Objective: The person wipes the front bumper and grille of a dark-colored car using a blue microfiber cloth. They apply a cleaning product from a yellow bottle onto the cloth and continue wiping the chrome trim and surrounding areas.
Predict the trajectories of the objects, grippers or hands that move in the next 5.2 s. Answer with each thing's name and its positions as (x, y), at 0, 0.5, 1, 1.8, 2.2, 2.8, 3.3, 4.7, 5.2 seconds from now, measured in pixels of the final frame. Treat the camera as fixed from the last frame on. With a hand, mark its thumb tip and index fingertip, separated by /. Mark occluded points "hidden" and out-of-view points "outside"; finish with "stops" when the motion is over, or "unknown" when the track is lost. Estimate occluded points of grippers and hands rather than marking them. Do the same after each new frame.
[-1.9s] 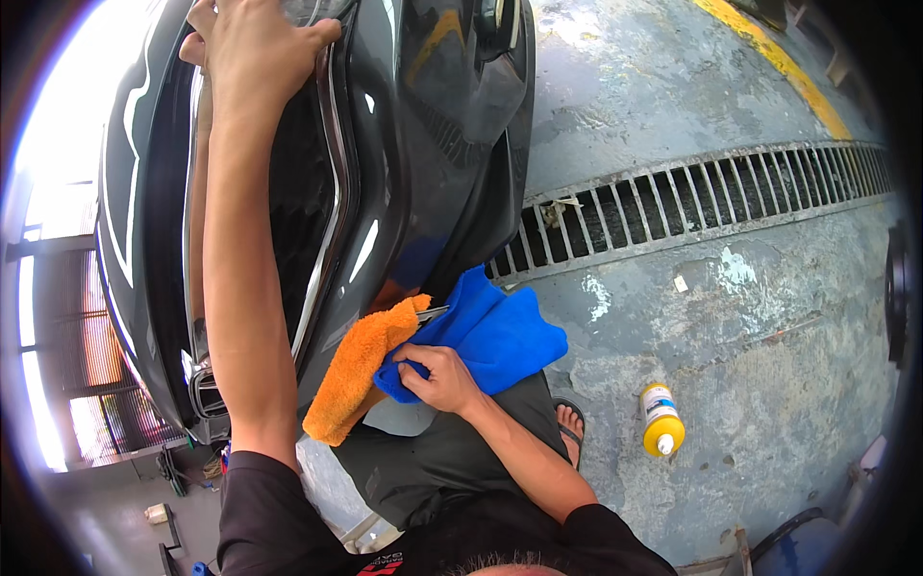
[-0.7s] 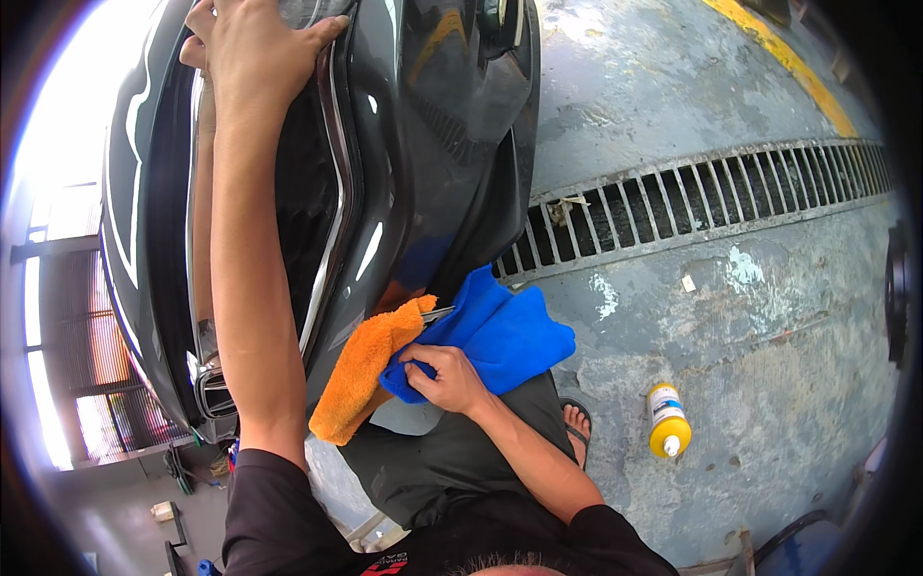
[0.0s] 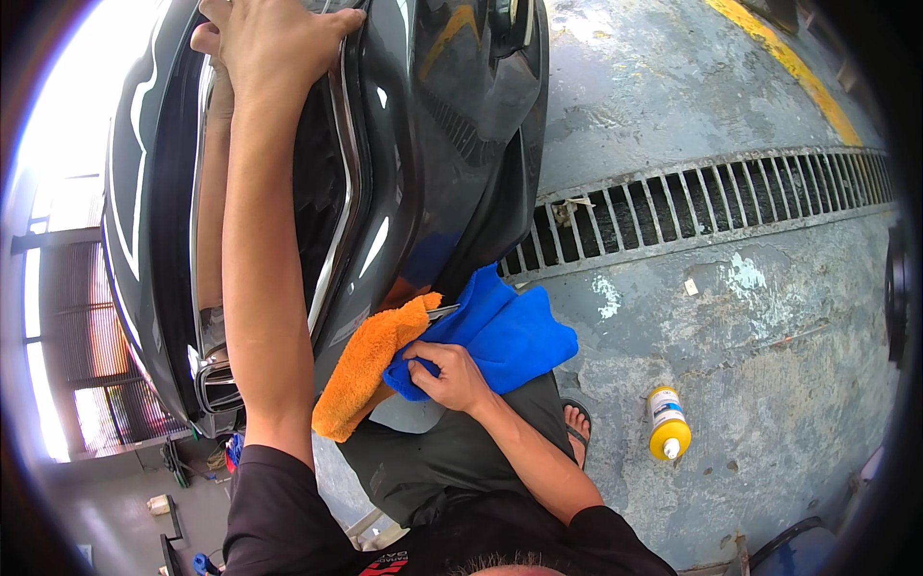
blue microfiber cloth: (499, 333) (501, 333) (502, 340) (401, 42) (393, 57) (449, 55) (321, 108) (367, 295) (353, 298)
yellow and white rubbing compound bottle: (668, 422) (668, 422) (668, 422) (668, 422) (668, 422) (668, 422) (668, 422) (671, 419) (743, 374)
left hand: (342, 16)/outside (347, 9)/outside (327, 11)/outside (366, 322)/(350, 309) (365, 319)/(349, 307) (362, 317)/(347, 309) (364, 317)/(353, 307) (324, 311)/(345, 291) (343, 316)/(352, 301)
right hand: (415, 365)/(408, 358) (415, 363)/(409, 356) (447, 344)/(436, 338) (369, 78)/(382, 48) (393, 63)/(407, 31) outside (260, 175)/(259, 127) (658, 402)/(693, 395) (732, 386)/(756, 365)

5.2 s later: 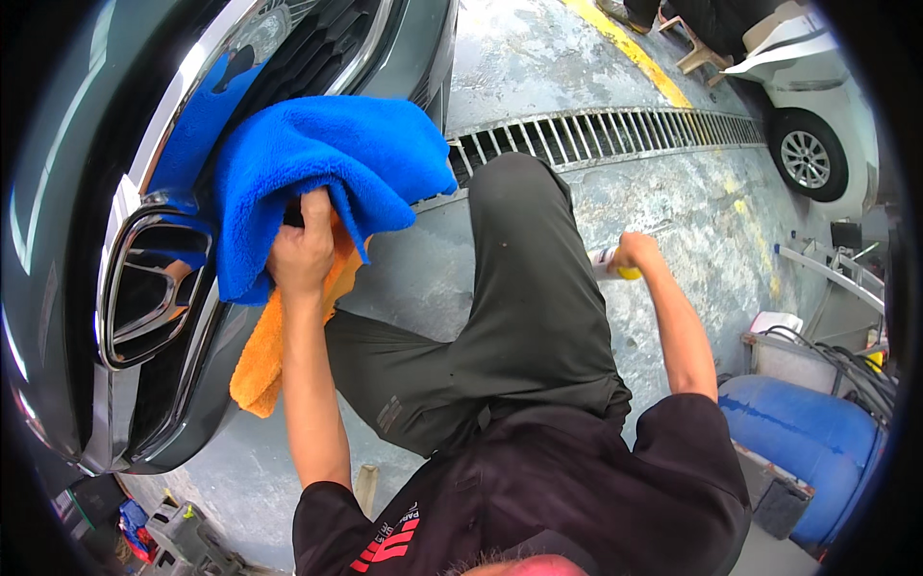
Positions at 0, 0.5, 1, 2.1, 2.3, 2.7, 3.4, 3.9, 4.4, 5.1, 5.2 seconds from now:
blue microfiber cloth: (325, 166) (319, 209) (327, 219) (331, 194) (333, 196) (429, 180) (539, 213) (551, 192) (559, 162) (561, 177) (564, 183)
yellow and white rubbing compound bottle: (616, 264) (571, 85) (532, 67) (541, 51) stops
left hand: (314, 183)/(314, 177) (312, 238)/(306, 218) (324, 227)/(299, 213) (286, 221)/(275, 203) (283, 222)/(275, 203) (516, 211)/(503, 189) (536, 332)/(554, 347) (494, 185)/(476, 195) (544, 156)/(529, 154) (568, 174)/(545, 171) (550, 182)/(523, 183)
right hand: (613, 269)/(626, 252) (587, 87)/(579, 62) (545, 65)/(526, 45) (468, 138)/(462, 132) (454, 184)/(437, 176) (453, 130)/(425, 157) (550, 109)/(529, 84) (582, 107)/(558, 69) (631, 116)/(635, 119) (572, 121)/(571, 121) (576, 112)/(579, 118)

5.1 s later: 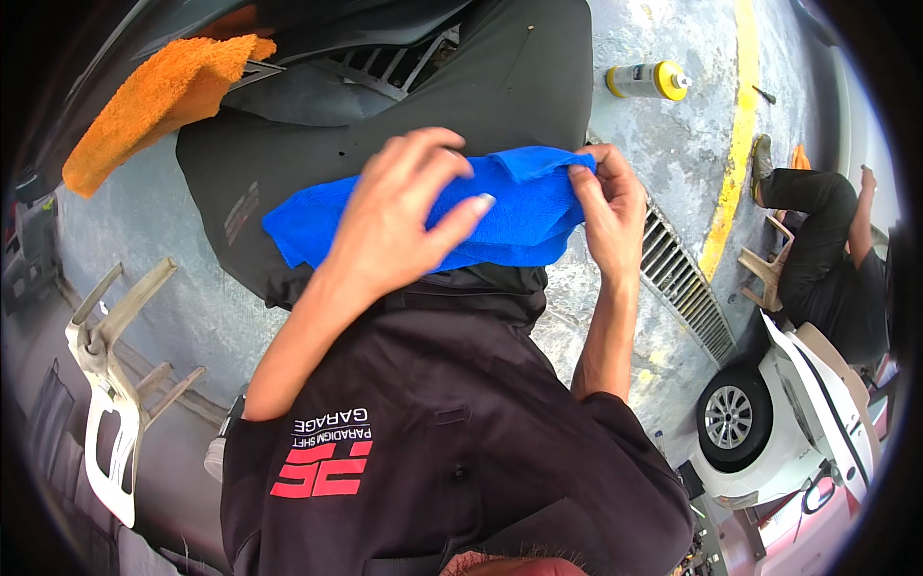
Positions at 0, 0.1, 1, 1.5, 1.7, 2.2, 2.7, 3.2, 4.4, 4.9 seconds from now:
blue microfiber cloth: (483, 199) (469, 212) (497, 198) (516, 208) (478, 221) (436, 198) (488, 224) stops
yellow and white rubbing compound bottle: (646, 81) (646, 81) (646, 81) (649, 78) (646, 84) (655, 130) (824, 228) (761, 157) (781, 173) (753, 157)
left hand: (477, 209)/(459, 180) (448, 196)/(424, 166) (477, 187)/(458, 156) (578, 129)/(555, 124) (586, 128)/(569, 128) (585, 140)/(558, 137) (548, 118)/(559, 148) (543, 126)/(565, 161) (534, 111)/(562, 134) (533, 120)/(565, 141)
right hand: (570, 166)/(571, 164) (587, 164)/(584, 172) (585, 148)/(584, 141) (645, 72)/(656, 67) (667, 80)/(669, 68) (642, 109)/(646, 110) (861, 323)/(855, 176) (861, 265)/(828, 94) (855, 309)/(837, 119) (839, 240)/(807, 96)

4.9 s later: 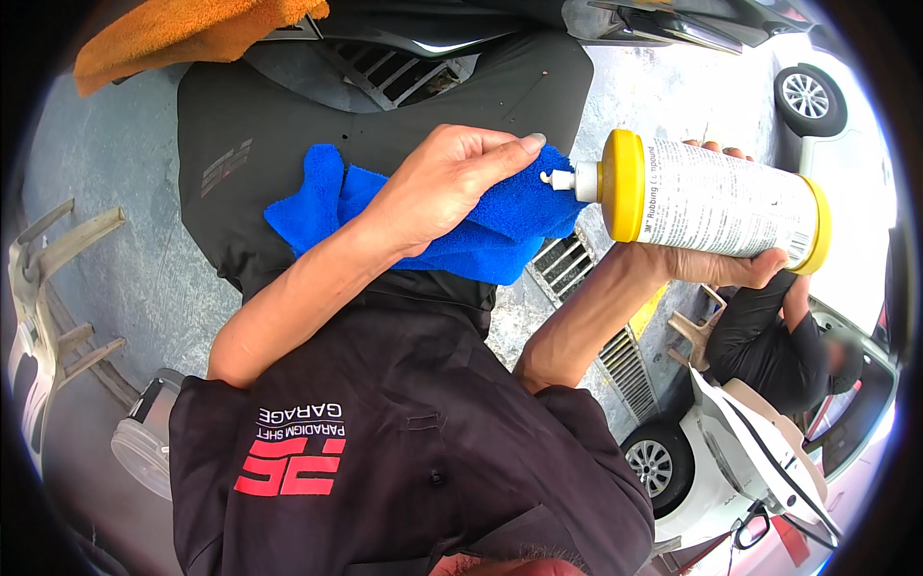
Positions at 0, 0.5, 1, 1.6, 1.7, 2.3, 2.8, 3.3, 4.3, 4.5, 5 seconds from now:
blue microfiber cloth: (469, 233) (468, 232) (455, 235) (488, 204) (497, 196) (480, 193) (474, 193) (472, 202) (482, 206) (485, 205) (494, 203)
yellow and white rubbing compound bottle: (710, 202) (705, 204) (638, 146) (618, 163) stops
left hand: (537, 144)/(554, 171) (532, 151)/(547, 179) (469, 179)/(495, 204) (464, 117)/(493, 140) (476, 98)/(506, 122) (464, 94)/(506, 94) (459, 89)/(497, 89) (473, 89)/(506, 84) (484, 91)/(515, 80) (519, 112)/(530, 82) (542, 149)/(538, 81)
right hand: (776, 273)/(762, 161) (767, 278)/(751, 159) (620, 146)/(651, 134) (576, 149)/(582, 141) (571, 139)/(577, 130) (493, 152)/(540, 87) (502, 151)/(523, 99) (490, 146)/(545, 80) (495, 139)/(547, 73) (503, 140)/(541, 68) (522, 142)/(551, 76)

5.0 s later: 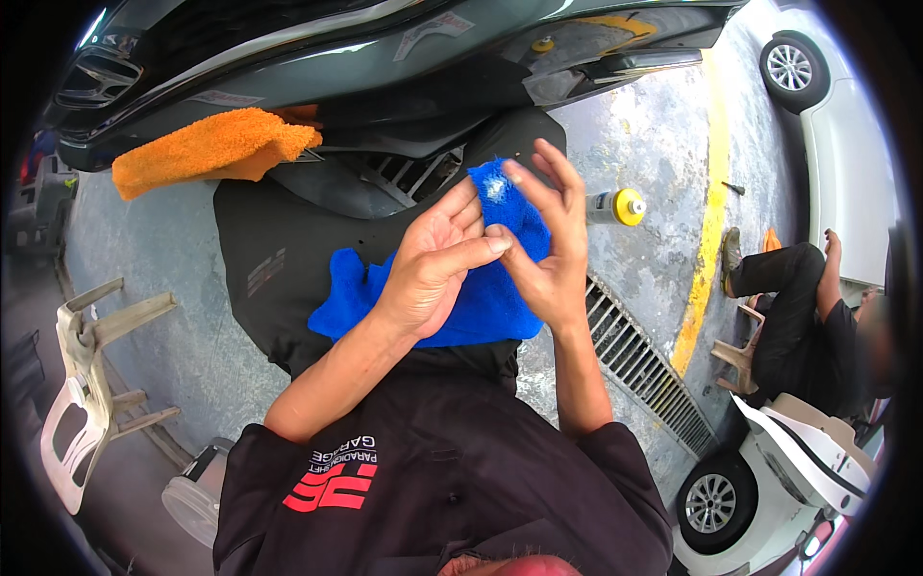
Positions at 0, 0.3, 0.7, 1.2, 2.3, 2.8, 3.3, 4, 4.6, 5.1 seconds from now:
blue microfiber cloth: (479, 291) (473, 305) (469, 315) (468, 311) (442, 302) (436, 301) (428, 303) (400, 262) (424, 122) (385, 110)
left hand: (504, 240)/(502, 171) (503, 242)/(494, 173) (494, 223)/(486, 155) (486, 226)/(484, 162) (448, 195)/(465, 161) (418, 170)/(442, 148) (413, 157)/(441, 137) (347, 123)/(408, 80) (349, 229)/(394, 186) (343, 224)/(367, 178)
right hand: (499, 230)/(506, 168) (491, 240)/(506, 177) (466, 228)/(495, 169) (471, 220)/(476, 173) (456, 231)/(471, 175) (435, 232)/(441, 171) (445, 225)/(453, 163) (431, 154)/(408, 142) outside outside

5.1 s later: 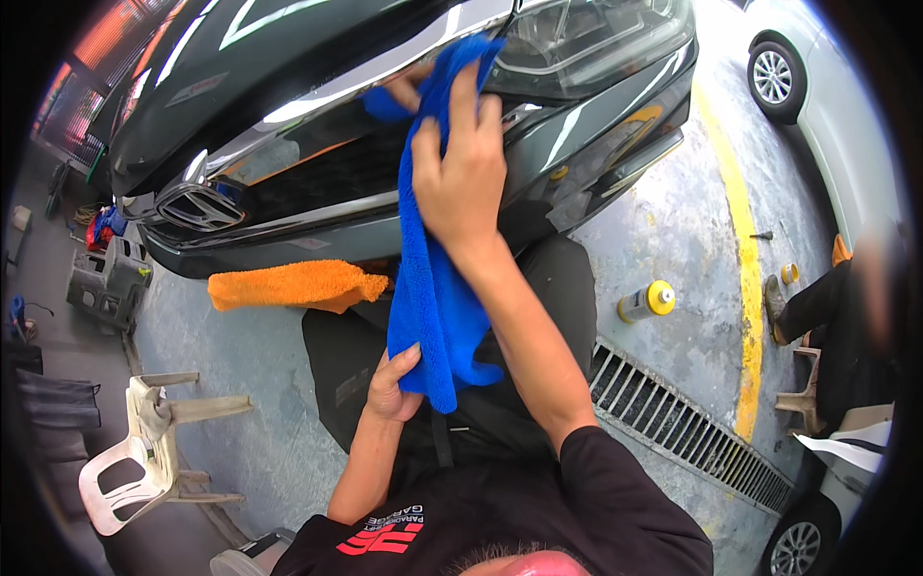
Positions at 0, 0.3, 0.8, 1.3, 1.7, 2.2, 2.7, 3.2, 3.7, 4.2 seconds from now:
blue microfiber cloth: (436, 266) (440, 261) (445, 250) (445, 253) (444, 248) (399, 295) (383, 308) (382, 297) (360, 284) (362, 322)
left hand: (414, 350)/(430, 314) (428, 349)/(441, 315) (440, 349)/(447, 313) (442, 349)/(451, 307) (442, 355)/(453, 317) (422, 355)/(430, 331) (408, 361)/(411, 334) (403, 356)/(402, 332) (383, 360)/(387, 332) (368, 368)/(376, 340)
right hand: (430, 132)/(466, 67) (438, 135)/(470, 65) (445, 134)/(475, 62) (453, 115)/(494, 38) (451, 116)/(485, 46) (389, 175)/(422, 108) (364, 182)/(402, 116) (373, 183)/(417, 121) (369, 164)/(431, 102) (328, 197)/(348, 132)

